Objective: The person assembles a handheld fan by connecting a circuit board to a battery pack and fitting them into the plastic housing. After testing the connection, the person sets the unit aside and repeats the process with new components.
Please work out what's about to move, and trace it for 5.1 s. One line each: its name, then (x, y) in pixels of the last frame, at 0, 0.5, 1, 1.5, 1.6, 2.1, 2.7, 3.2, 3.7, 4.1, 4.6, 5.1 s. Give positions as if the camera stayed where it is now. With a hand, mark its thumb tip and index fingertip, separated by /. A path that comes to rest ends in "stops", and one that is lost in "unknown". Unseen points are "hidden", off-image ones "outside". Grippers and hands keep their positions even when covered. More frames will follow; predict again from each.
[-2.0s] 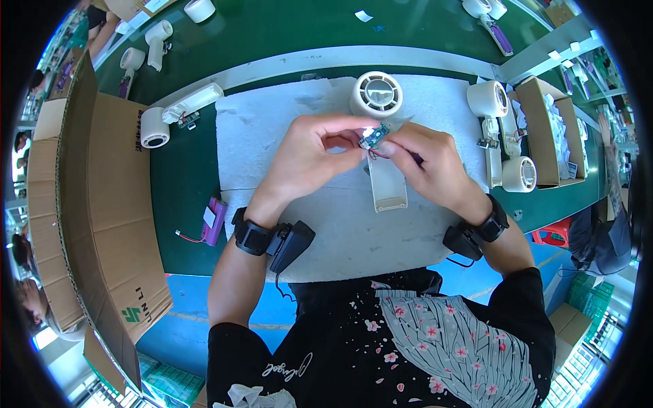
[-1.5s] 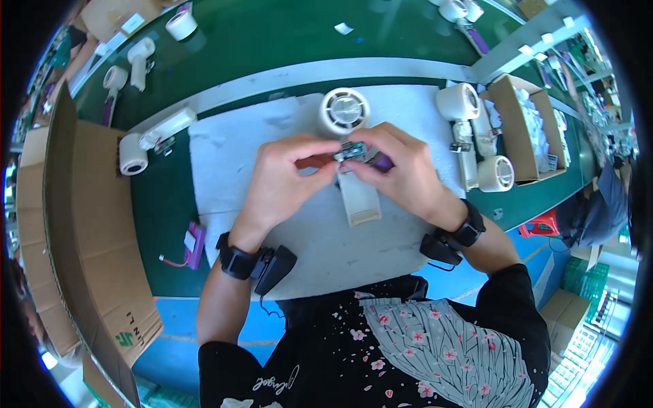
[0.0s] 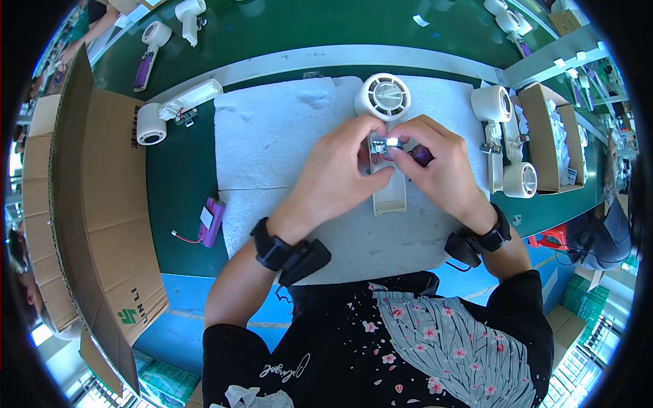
white handheld fan housing: (386, 133) (385, 132) (386, 131) (385, 129) (386, 128) (391, 130) (390, 131) (392, 128) (392, 127) (394, 128) stops
purple battery pack: (420, 155) (421, 158) (417, 159) (421, 149) (422, 148) (438, 166) (424, 166) (422, 165) (424, 164) (428, 163) (434, 196) (423, 191)
left hand: (381, 169)/(382, 139) (375, 163)/(382, 133) (376, 162)/(383, 133) (376, 145)/(392, 130) (375, 147)/(391, 134) (377, 162)/(396, 141) (380, 158)/(394, 139) (383, 157)/(396, 139) (376, 155)/(393, 138) (379, 155)/(393, 138) (387, 159)/(398, 139) (389, 157)/(399, 141)
right hand: (395, 154)/(393, 138) (394, 157)/(393, 140) (394, 153)/(393, 138) (394, 146)/(400, 133) (399, 151)/(407, 136) (429, 177)/(425, 139) (435, 173)/(437, 167) (434, 171)/(438, 167) (442, 158)/(442, 151) (491, 157)/(500, 123) (438, 226)/(408, 155) (423, 232)/(409, 161)

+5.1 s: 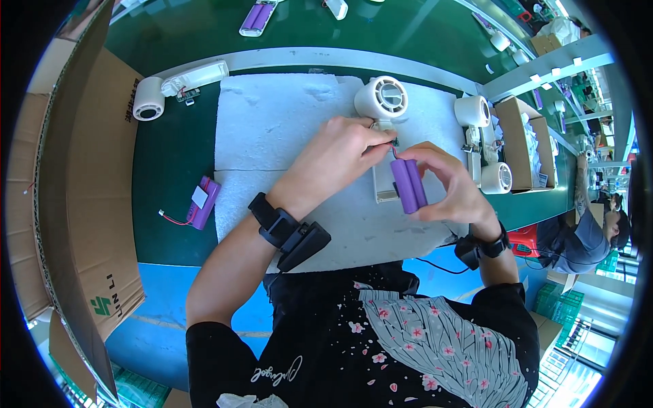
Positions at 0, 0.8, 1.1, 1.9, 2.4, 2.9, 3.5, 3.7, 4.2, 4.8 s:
white handheld fan housing: (384, 130) (382, 130) (382, 129) (427, 46) (467, 32) stops
purple battery pack: (409, 186) (386, 174) (386, 173) (423, 60) (463, 40) stops
white handheld fan housing: (335, 6) (335, 6) (335, 6) (335, 6) (379, 25) (388, 108) (395, 115) stops
small green circuit board: hidden hidden hidden hidden hidden (361, 120) (357, 124) (356, 125) (366, 141) (362, 144)
purple battery pack: (203, 202) (203, 202) (203, 202) (203, 202) (203, 202) (201, 198) (415, 142) (402, 124) (400, 148) (394, 160)
left hand: (383, 150)/(392, 136) (382, 162)/(394, 133) (382, 170)/(389, 133) (379, 138)/(382, 104) (366, 120)/(366, 100) (176, 215)/(172, 219) (397, 144)/(398, 126) (369, 144)/(368, 119) (358, 152)/(361, 136) (351, 153)/(356, 141)
right hand: (412, 220)/(400, 154) (387, 204)/(390, 155) (386, 206)/(388, 150) (416, 74)/(423, 41) (395, 46)/(388, 41) (387, 177)/(390, 165) (389, 133)/(407, 112) (385, 130)/(397, 116) (389, 145)/(399, 131) (380, 151)/(390, 144)

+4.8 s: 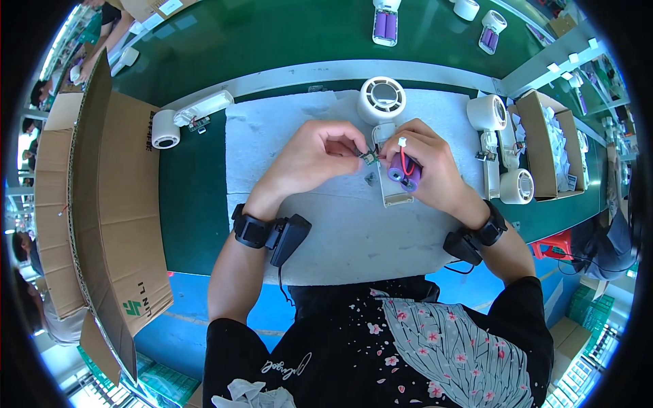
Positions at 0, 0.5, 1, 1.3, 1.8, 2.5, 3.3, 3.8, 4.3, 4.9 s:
small green circuit board: (369, 158) (367, 148) (372, 151) (367, 146) (369, 148) (370, 143) (382, 145) (389, 141) (391, 142) (386, 139)
purple battery pack: (405, 171) (426, 156) (429, 158) (425, 159) (419, 163) (420, 160) (424, 162) (419, 156) (417, 154) (411, 150)
left hand: (357, 169)/(361, 157) (374, 164)/(374, 149) (380, 160)/(379, 152) (380, 156)/(380, 151) (371, 163)/(379, 141) (371, 160)/(380, 135) (371, 159)/(385, 134) (368, 155)/(382, 131) (370, 155)/(383, 138) (372, 157)/(382, 130)
right hand: (389, 164)/(396, 157) (393, 164)/(402, 158) (397, 155)/(399, 151) (396, 152)/(395, 145) (391, 162)/(387, 156) (392, 162)/(388, 158) (394, 159)/(394, 150) (387, 156)/(392, 128) (386, 157)/(390, 128) (385, 145)/(389, 125)

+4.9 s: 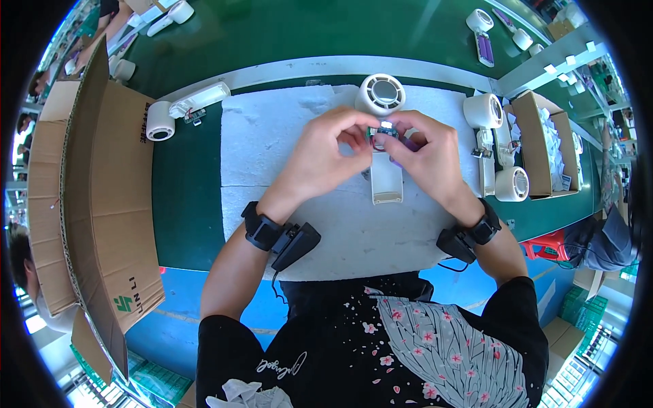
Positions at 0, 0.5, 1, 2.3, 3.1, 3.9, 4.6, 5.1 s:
purple battery pack: (408, 145) (408, 152) (415, 144) (416, 145) (425, 161) (416, 160) stops
left hand: (369, 151)/(379, 124) (370, 147)/(381, 119) (372, 152)/(383, 123) (371, 153)/(378, 124) (375, 152)/(393, 133) (374, 154)/(390, 135) stops
right hand: (382, 139)/(387, 120) (388, 135)/(389, 124) (392, 144)/(388, 131) (389, 140)/(392, 128) (416, 174)/(415, 145) (430, 174)/(435, 169) (431, 170)/(433, 164) (537, 131)/(542, 128)

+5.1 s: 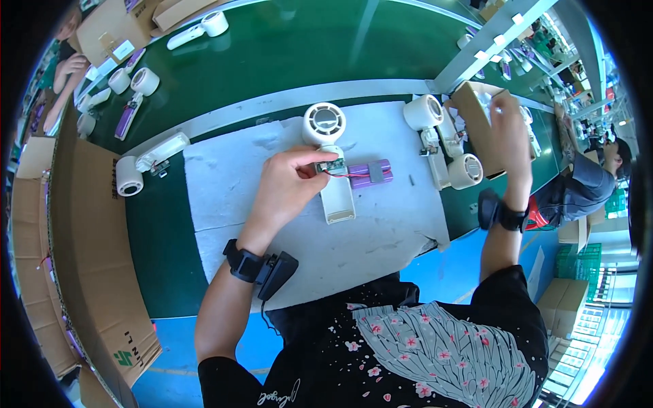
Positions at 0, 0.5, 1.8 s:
purple battery pack: (370, 173) (379, 176) (356, 186)
left hand: (325, 177)/(337, 157) (339, 172)/(345, 153) (343, 165)/(349, 156)
right hand: (479, 117)/(484, 112) (384, 191)/(365, 165) (377, 203)/(357, 161)

